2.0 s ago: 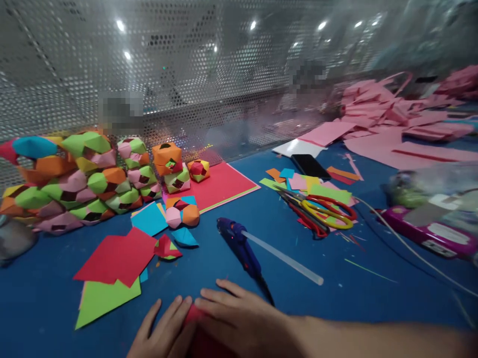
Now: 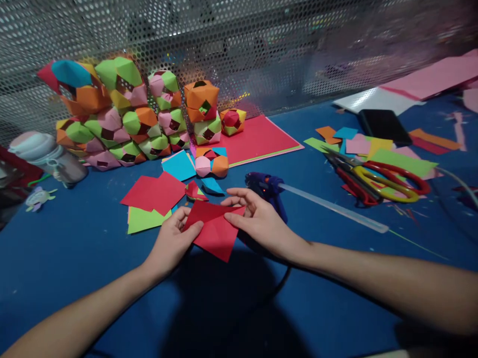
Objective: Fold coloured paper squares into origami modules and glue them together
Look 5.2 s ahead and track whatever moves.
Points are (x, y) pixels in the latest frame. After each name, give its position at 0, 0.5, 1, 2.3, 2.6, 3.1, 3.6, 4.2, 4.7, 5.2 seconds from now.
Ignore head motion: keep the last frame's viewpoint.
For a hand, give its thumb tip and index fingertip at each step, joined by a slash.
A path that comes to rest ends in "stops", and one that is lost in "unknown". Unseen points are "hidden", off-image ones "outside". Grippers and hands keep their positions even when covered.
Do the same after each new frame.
red paper square being folded: (215, 229) (212, 230) (214, 229) (217, 231) (215, 230) (214, 234) (221, 246) (221, 255) (216, 250) (218, 252)
left hand: (205, 221)/(201, 217) (203, 224)/(194, 224) (200, 223)/(194, 220) (196, 215)/(191, 203) (208, 223)/(204, 209) (206, 224)/(203, 214) (211, 230)/(213, 224) (220, 236)/(214, 244) (216, 233)/(213, 241) (213, 233)/(218, 234)
right hand: (226, 215)/(226, 193) (221, 224)/(222, 201) (229, 226)/(218, 205) (225, 222)/(222, 220) (223, 223)/(219, 215) (223, 221)/(222, 220) (220, 225)/(224, 227) (219, 230)/(220, 237) (222, 235)/(220, 233) (226, 228)/(217, 233)

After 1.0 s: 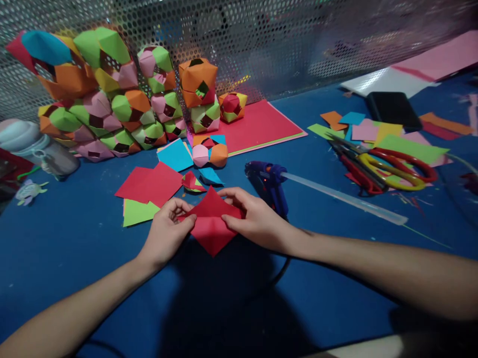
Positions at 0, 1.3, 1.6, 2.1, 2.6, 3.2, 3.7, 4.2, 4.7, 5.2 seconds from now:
red paper square being folded: (212, 222) (215, 224) (213, 222) (212, 227) (219, 239) (219, 249) (214, 244) (216, 246) (213, 243) (216, 240)
left hand: (197, 215)/(191, 213) (193, 208)/(188, 195) (205, 216)/(201, 201) (204, 217)/(201, 206) (209, 223)/(211, 216) (218, 229)/(212, 236) (214, 226)/(211, 234) (211, 226)/(216, 226) (207, 225)/(216, 224) (213, 227)/(215, 226)
right hand: (228, 218)/(216, 197) (223, 215)/(220, 212) (221, 215)/(217, 207) (221, 213)/(220, 212) (218, 218)/(222, 220) (216, 223)/(218, 230) (220, 228)/(218, 226) (225, 221)/(215, 226) (223, 228)/(216, 231) (220, 226)/(218, 224)

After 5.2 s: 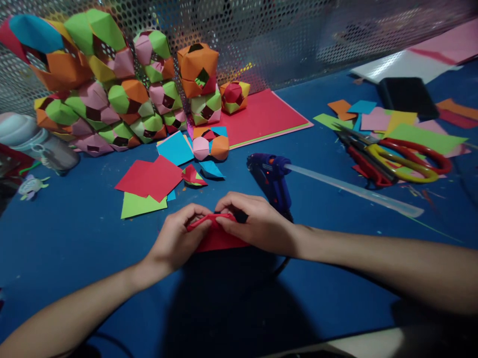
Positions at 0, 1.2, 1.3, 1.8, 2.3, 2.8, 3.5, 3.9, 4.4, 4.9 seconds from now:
left hand: (213, 220)/(214, 219) (217, 231)/(218, 215) (215, 223)/(217, 217) (213, 217)/(214, 213) (212, 217)/(212, 223) (213, 223)/(214, 225) (194, 225)/(215, 209) (209, 221)/(210, 224) (204, 219)/(195, 222) (204, 222)/(194, 223)
right hand: (220, 219)/(218, 218) (221, 216)/(223, 222) (220, 219)/(221, 223) (219, 216)/(216, 220) (221, 214)/(218, 221) (220, 214)/(219, 223) (221, 212)/(219, 219) (218, 223)/(212, 219) (220, 213)/(228, 213) (230, 215)/(222, 220)

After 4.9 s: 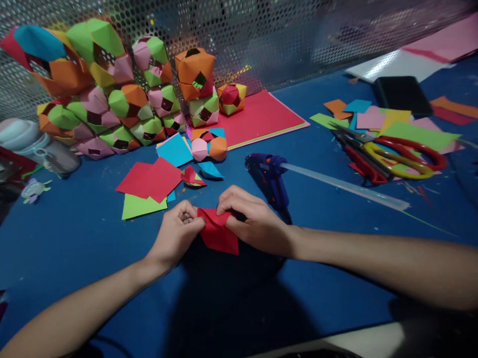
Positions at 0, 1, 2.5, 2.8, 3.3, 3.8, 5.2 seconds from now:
red paper square being folded: (218, 230) (221, 233) (215, 217) (213, 222) (214, 222) (211, 226) (213, 230)
left hand: (203, 222)/(193, 223) (216, 220)/(213, 217) (205, 215)/(193, 218) (210, 218)/(200, 215) (214, 218)/(201, 220) (215, 220)/(203, 219) (215, 222)/(208, 222)
right hand: (228, 215)/(220, 219) (220, 213)/(215, 216) (217, 220)/(215, 213) (221, 212)/(224, 215) (218, 219)/(219, 209) (224, 223)/(219, 224) (216, 217)/(213, 222)

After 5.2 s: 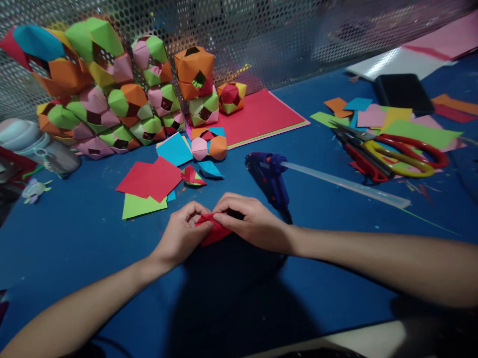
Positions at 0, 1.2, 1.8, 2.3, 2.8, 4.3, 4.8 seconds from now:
red paper square being folded: (213, 229) (216, 228) (214, 225) (215, 222) (212, 219) (216, 224) (220, 230)
left hand: (215, 221)/(208, 221) (211, 214)/(216, 213) (212, 214)/(209, 212) (212, 213)/(211, 209) (207, 207)/(214, 209) (213, 215)/(215, 220) (217, 220)/(216, 229)
right hand: (216, 216)/(213, 221) (219, 213)/(220, 221) (218, 210)/(212, 215) stops

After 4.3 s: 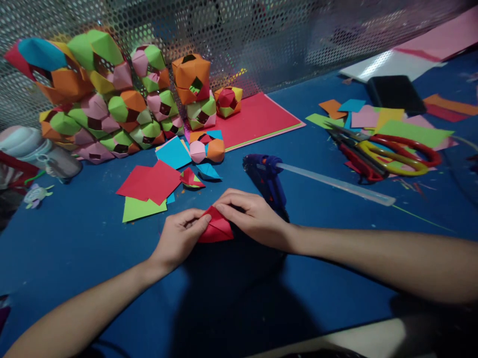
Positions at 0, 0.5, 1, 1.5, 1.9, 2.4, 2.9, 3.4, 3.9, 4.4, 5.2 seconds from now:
red paper square being folded: (215, 226) (219, 231) (221, 237) (214, 226) (208, 228) (206, 226) (204, 225) (213, 242) stops
blue origami module: (208, 173) (208, 173) (208, 173) (208, 173) (208, 173) (208, 173) (208, 173) (208, 173) (208, 173) (205, 178) (210, 199)
green and red origami module: (190, 179) (190, 179) (190, 179) (190, 179) (190, 179) (190, 179) (190, 179) (190, 179) (190, 179) (193, 183) (188, 189)
left hand: (212, 217)/(214, 221) (216, 221)/(215, 231) (219, 223)/(217, 226) (213, 220)/(211, 215) (204, 223)/(205, 221) (198, 221)/(201, 219) (199, 221)/(203, 216) (202, 226)/(213, 220) (188, 201)/(199, 187) (184, 193)/(192, 190) (177, 202)/(178, 200)
right hand: (219, 208)/(213, 215) (219, 211)/(217, 220) (216, 215)/(212, 218) (220, 216)/(213, 211) (212, 229)/(206, 222) (210, 207)/(206, 190) (217, 205)/(202, 195) (223, 228)/(203, 227) (207, 210)/(203, 192) (214, 202)/(204, 189) (220, 204)/(213, 193)

